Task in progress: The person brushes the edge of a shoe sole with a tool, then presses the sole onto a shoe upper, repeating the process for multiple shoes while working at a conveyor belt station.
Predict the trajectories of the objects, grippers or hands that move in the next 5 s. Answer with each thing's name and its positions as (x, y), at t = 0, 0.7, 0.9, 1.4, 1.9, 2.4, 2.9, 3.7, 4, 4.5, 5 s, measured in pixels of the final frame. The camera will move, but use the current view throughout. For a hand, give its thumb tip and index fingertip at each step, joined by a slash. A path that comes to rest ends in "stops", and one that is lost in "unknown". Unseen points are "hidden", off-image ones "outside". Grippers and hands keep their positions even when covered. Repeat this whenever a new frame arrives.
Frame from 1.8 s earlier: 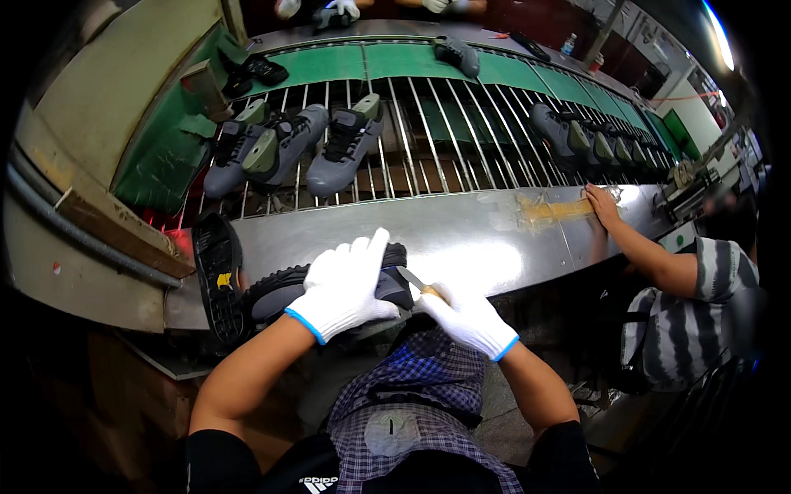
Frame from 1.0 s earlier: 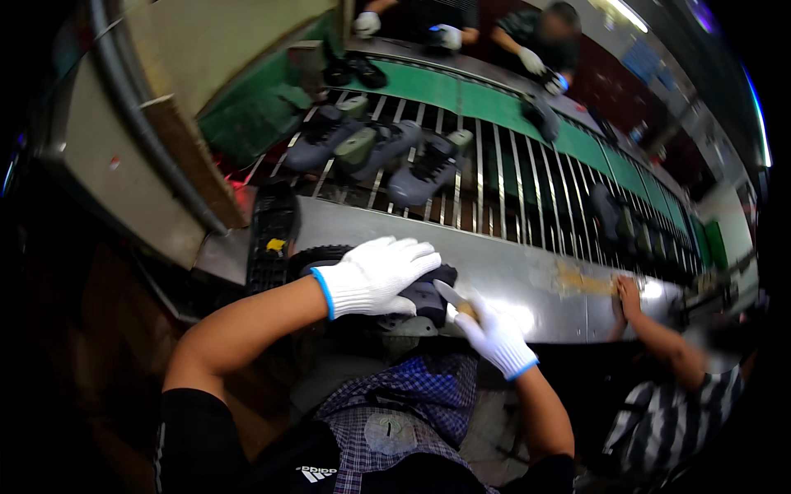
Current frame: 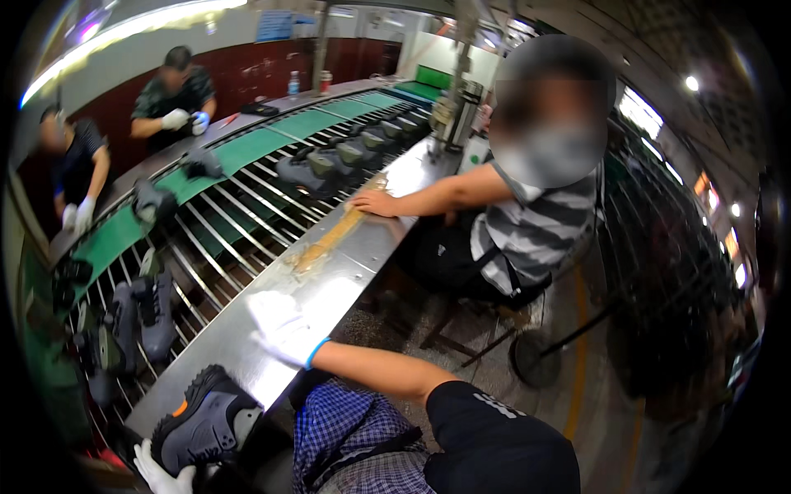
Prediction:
wooden-handled knife: (243, 369) (304, 300) stops
gray shoe with black sole: (204, 422) (347, 400) (386, 391) (368, 385) (389, 400) (373, 394) (341, 409) (312, 410) outside (221, 479) (238, 455)
left hand: (189, 464)/(148, 438) (328, 380)/(308, 355) (380, 388)/(358, 362) (363, 372)/(360, 369) (382, 370)/(374, 358) (363, 375)/(360, 377) (352, 382)/(352, 370) (305, 363)/(307, 329) (242, 410)/(247, 387) (233, 382)/(248, 370) (195, 381)/(220, 370)
right hand: (239, 341)/(242, 314) (384, 363)/(362, 391) (415, 359)/(397, 383) unknown

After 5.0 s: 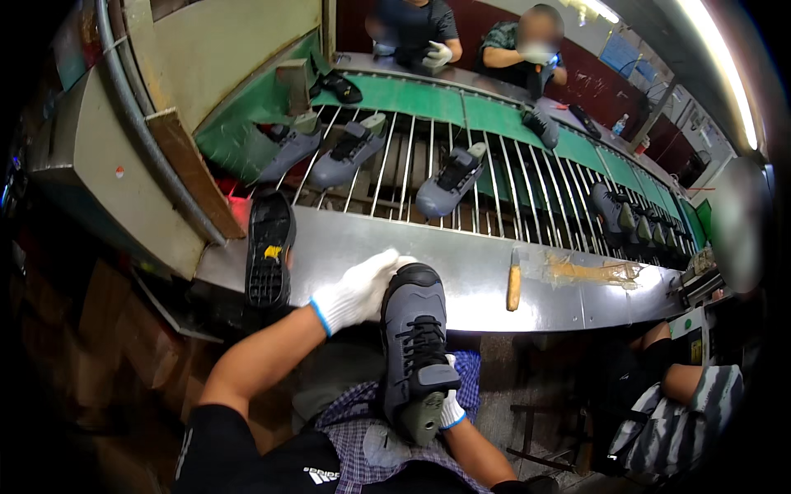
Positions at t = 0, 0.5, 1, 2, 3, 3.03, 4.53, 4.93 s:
gray shoe with black sole: (415, 348) (521, 164) (521, 164) (521, 164) (521, 164) (521, 164) hidden hidden
black sole with yellow label: (269, 249) (269, 249) (269, 249) (269, 249) (269, 249) (269, 249) (310, 268) (393, 378)
gray shoe upper on green last: (450, 182) (450, 182) (450, 182) (450, 182) (489, 182) (491, 184) (461, 368) (467, 373)
left hand: (396, 254)/(420, 267) (333, 272)/(339, 264) (368, 268)/(373, 253) (371, 277)/(369, 257) (495, 212)/(467, 180) (497, 208)/(466, 179) (333, 215)/(318, 193) (381, 377)/(425, 326)
right hand: (444, 352)/(409, 350) (496, 216)/(474, 222) (420, 288)/(418, 280) (529, 244)/(520, 229) (473, 300)/(478, 308) (473, 298)/(478, 307) (484, 359)/(447, 358) (492, 363)/(451, 358)

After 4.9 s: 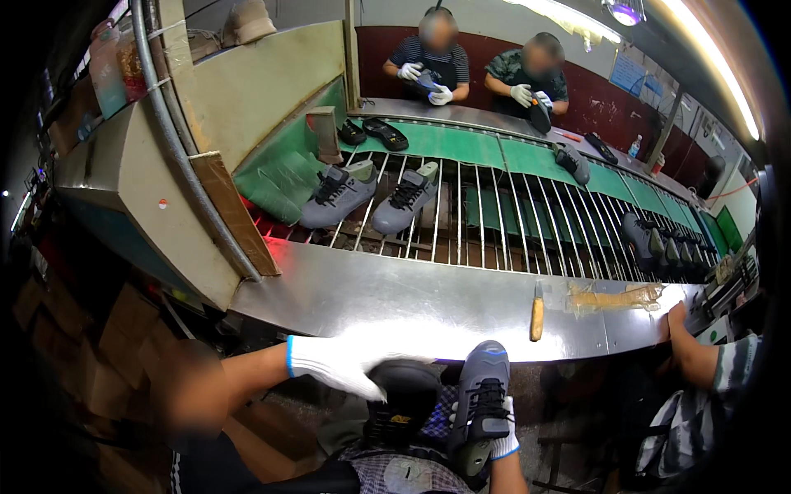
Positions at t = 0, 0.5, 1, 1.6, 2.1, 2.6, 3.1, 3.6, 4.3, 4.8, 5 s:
black sole with yellow label: (399, 405) (398, 411) (380, 402) (445, 388) (454, 351) (452, 370) (449, 377) (451, 379) (466, 385) (426, 347) (412, 368)
gray shoe upper on green last: (481, 405) (470, 401) (476, 401) (487, 430) (441, 440) (430, 475) (413, 474) (416, 471) (455, 467) (427, 417) (432, 431)
left hand: (386, 403)/(433, 354) (380, 385)/(423, 373) (373, 342)/(399, 350) (447, 344)/(454, 349) (471, 325)/(481, 337) (463, 343)/(472, 355) (462, 345)/(473, 360) (472, 354)/(485, 356) (486, 364)/(500, 372) (451, 323)/(469, 336) (497, 344)/(490, 364)
right hand: (509, 396)/(467, 393) (504, 393)/(473, 388) (506, 389)/(458, 391) (528, 417)/(470, 416) (493, 423)/(451, 420) (475, 447)/(438, 446) (455, 449)/(436, 445) (457, 444)/(433, 443) (464, 452)/(439, 449) (455, 397)/(429, 397) (448, 405)/(429, 402)

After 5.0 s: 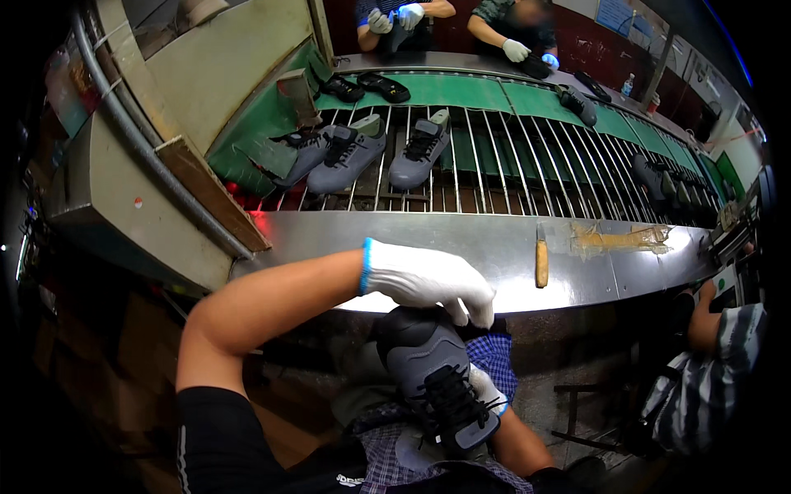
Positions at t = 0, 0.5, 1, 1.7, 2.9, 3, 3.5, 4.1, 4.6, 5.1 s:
black sole with yellow label: (410, 329) (436, 343) (464, 325) (450, 353) (493, 306) (506, 278) (412, 217) (428, 224) (425, 213) (484, 239)
gray shoe upper on green last: (442, 385) (461, 393) (418, 361) (419, 372) (447, 352) (444, 321) (382, 260) (407, 253) (393, 251) (398, 272)
left hand: (483, 305)/(481, 324) (500, 301)/(494, 327) (429, 277)/(436, 272) (448, 290)/(447, 297) (382, 296)/(407, 298) (382, 311)/(417, 326) (382, 254)/(347, 172) (394, 252)/(366, 162) (403, 235)/(363, 158) (379, 319)/(367, 230)
right hand: (448, 363)/(429, 362) (466, 386)/(445, 389) (437, 352)/(442, 345) (449, 316)/(446, 303) (467, 338)/(510, 260) (479, 319)/(520, 241) (419, 282)/(443, 239) (445, 225)/(429, 225) (444, 247)/(444, 221) (549, 225)/(511, 179)

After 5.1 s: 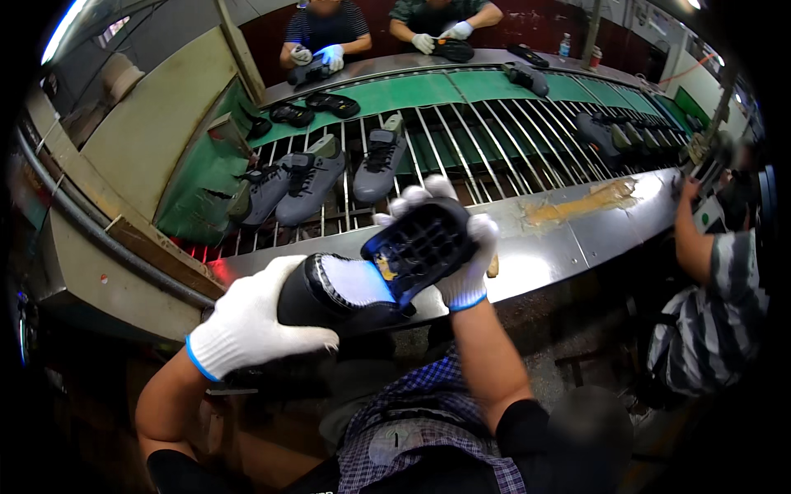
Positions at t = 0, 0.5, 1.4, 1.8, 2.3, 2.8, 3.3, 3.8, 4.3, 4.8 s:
wooden-handled knife: (493, 264) (493, 264) (493, 264) (489, 238) (432, 257) (431, 257) (386, 282) (361, 288) (311, 309) (374, 282)
black sole with yellow label: (418, 251) (417, 259) (353, 230) (309, 280) (335, 264) (316, 251) (326, 268) (341, 262) (336, 261) (293, 274)
gray shoe upper on green last: (344, 296) (385, 279) (325, 250) (319, 307) (327, 289) (315, 280) (332, 300) (343, 299) (347, 284) (333, 297)
left hand: (332, 344)/(309, 263) (404, 328)/(352, 278) (321, 226)/(280, 214) (277, 325)/(260, 340) (335, 302)/(313, 251) (319, 291)/(294, 226) (300, 306)/(286, 270) (339, 294)/(329, 264) (328, 286)/(320, 268) (367, 298)/(348, 247)
right hand: (483, 223)/(436, 185) (404, 284)/(385, 231) (380, 192)/(386, 170) (507, 250)/(505, 233) (431, 270)/(441, 262) (432, 270)/(438, 253) (391, 296)/(400, 282) (373, 297)/(375, 274) (331, 325)/(322, 301) (386, 291)/(383, 270)

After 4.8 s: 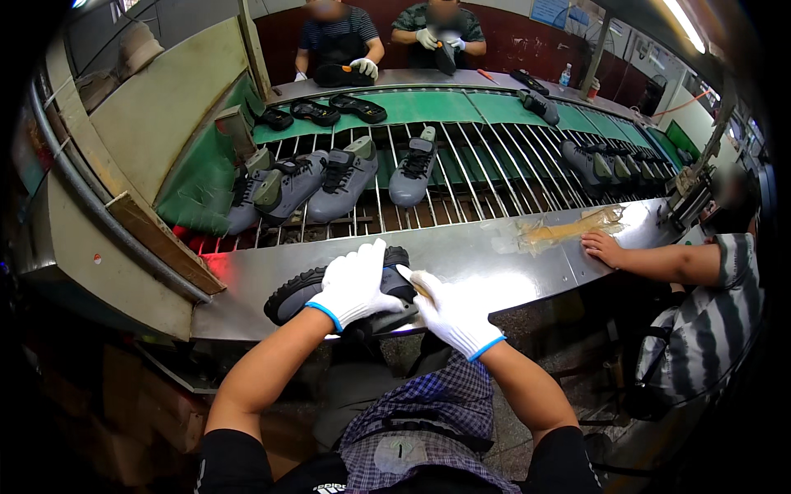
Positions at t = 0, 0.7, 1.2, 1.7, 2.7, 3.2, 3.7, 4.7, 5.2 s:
wooden-handled knife: (418, 287) (469, 277) (478, 259) stops
black sole with yellow label: (315, 277) (338, 275) (322, 290) (457, 353) (458, 348) (458, 349) (474, 344) (475, 335) (491, 322)
gray shoe upper on green last: (358, 304) (342, 308) (381, 326) (499, 392) (490, 405) (495, 401) (502, 405) (489, 395) (496, 386)
left hand: (397, 305)/(378, 251) (311, 312)/(270, 268) (337, 330)/(301, 279) (468, 375)/(467, 354) (470, 356)/(460, 332) (473, 347)/(466, 339) (489, 351)/(483, 331) (482, 338)/(489, 332) (492, 329)/(497, 324)
right hand: (420, 298)/(417, 276) (471, 289)/(476, 263) (425, 332)/(415, 327) (520, 371)/(503, 388) (506, 416)/(499, 411) (510, 421)/(502, 414) (507, 404)/(497, 397) (507, 409)/(493, 400) (511, 387)/(496, 375)

